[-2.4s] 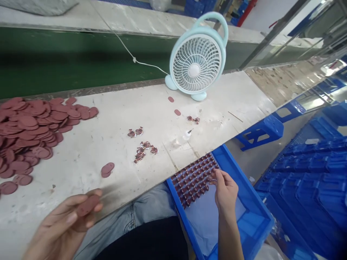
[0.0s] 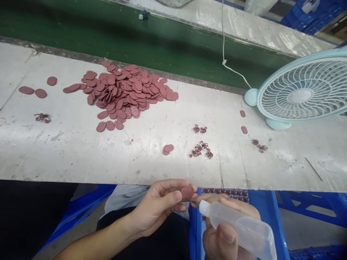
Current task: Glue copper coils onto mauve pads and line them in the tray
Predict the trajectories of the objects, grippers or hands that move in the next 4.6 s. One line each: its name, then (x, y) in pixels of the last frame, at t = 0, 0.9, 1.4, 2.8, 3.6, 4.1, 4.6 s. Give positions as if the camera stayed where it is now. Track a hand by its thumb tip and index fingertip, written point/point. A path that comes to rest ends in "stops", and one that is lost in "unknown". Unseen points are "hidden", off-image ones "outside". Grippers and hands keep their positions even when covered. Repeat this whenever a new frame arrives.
clear plastic glue bottle: (239, 227) (249, 162) stops
mauve oval pad: (187, 192) (177, 184) (178, 188) (187, 187) (244, 220) (240, 218) hidden
copper coil piece: (209, 155) (209, 155) (196, 189) (188, 185) (243, 219) (239, 216) hidden
mauve oval pad: (169, 148) (169, 148) (169, 148) (169, 148) hidden hidden (147, 154)
left hand: (183, 191)/(188, 183) (174, 184)/(179, 178) (175, 189)/(178, 180) (181, 190)/(182, 191) unknown
right hand: (224, 220)/(225, 200) (220, 159)/(218, 154) (199, 195)/(200, 187) (194, 190)/(192, 186) (246, 218)/(246, 216) (236, 213)/(239, 211) (266, 207)/(258, 203)

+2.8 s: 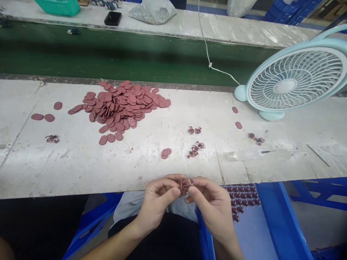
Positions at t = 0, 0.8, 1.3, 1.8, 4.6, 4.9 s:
clear plastic glue bottle: (241, 155) (241, 155) (241, 155) (241, 155) (233, 216) (238, 206)
mauve oval pad: (184, 186) (255, 217) (251, 215) hidden hidden hidden
copper coil piece: (187, 185) (256, 216) (252, 214) hidden hidden hidden
mauve oval pad: (166, 152) hidden hidden (149, 161) (185, 196) (184, 194)
right hand: (191, 188)/(189, 184) (256, 214)/(257, 213) (246, 210)/(249, 208) (271, 199)/(263, 196) (222, 217)/(224, 197) (231, 209)/(225, 190)

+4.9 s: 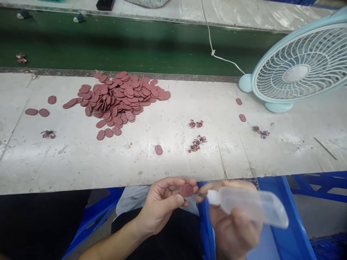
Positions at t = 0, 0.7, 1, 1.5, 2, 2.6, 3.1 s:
clear plastic glue bottle: (247, 204) (251, 147) stops
mauve oval pad: (186, 190) (163, 178) (164, 180) (178, 186) (182, 191) stops
copper coil piece: (202, 139) (202, 139) (212, 145) (186, 192) (185, 189) stops
left hand: (185, 197)/(184, 184) (159, 180)/(161, 170) (161, 182)/(163, 172) (175, 195)/(175, 185) (178, 196)/(177, 198) (180, 197)/(179, 197) (182, 198)/(181, 198)
right hand: (237, 206)/(230, 185) (207, 149)/(206, 138) (211, 145)/(207, 142) (188, 194)/(185, 190) (184, 189)/(182, 188) (187, 195)/(185, 189) (187, 191)/(184, 188)

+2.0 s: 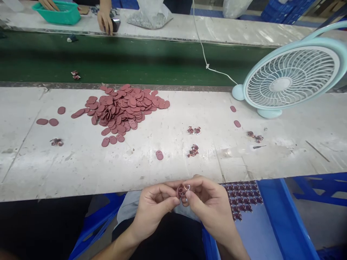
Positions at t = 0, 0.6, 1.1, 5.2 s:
copper coil piece: (76, 74) (76, 74) (76, 74) (182, 89)
left hand: (178, 198)/(177, 200) (180, 200)/(179, 199) (182, 199)/(181, 200) (157, 177)/(162, 170)
right hand: (184, 191)/(182, 189) (186, 197)/(184, 191) (186, 192)/(184, 190) (176, 94)/(178, 92)

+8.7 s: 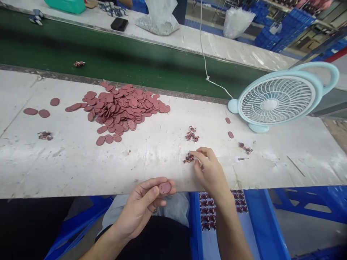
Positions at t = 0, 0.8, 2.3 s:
mauve oval pad: (164, 188) (169, 191) (180, 195)
copper coil piece: (190, 156) (181, 193) (184, 196)
left hand: (161, 185)/(167, 180) (165, 194)/(169, 184) (177, 197)/(178, 201)
right hand: (198, 161)/(189, 154) (183, 203)/(179, 189) (185, 205)/(185, 194)

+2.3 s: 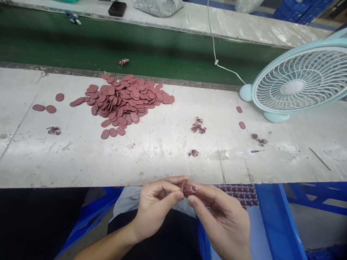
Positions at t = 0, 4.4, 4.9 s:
copper coil piece: (124, 62) hidden (198, 78)
right hand: (191, 199)/(190, 188) (181, 57)/(186, 52) (196, 82)/(200, 80)

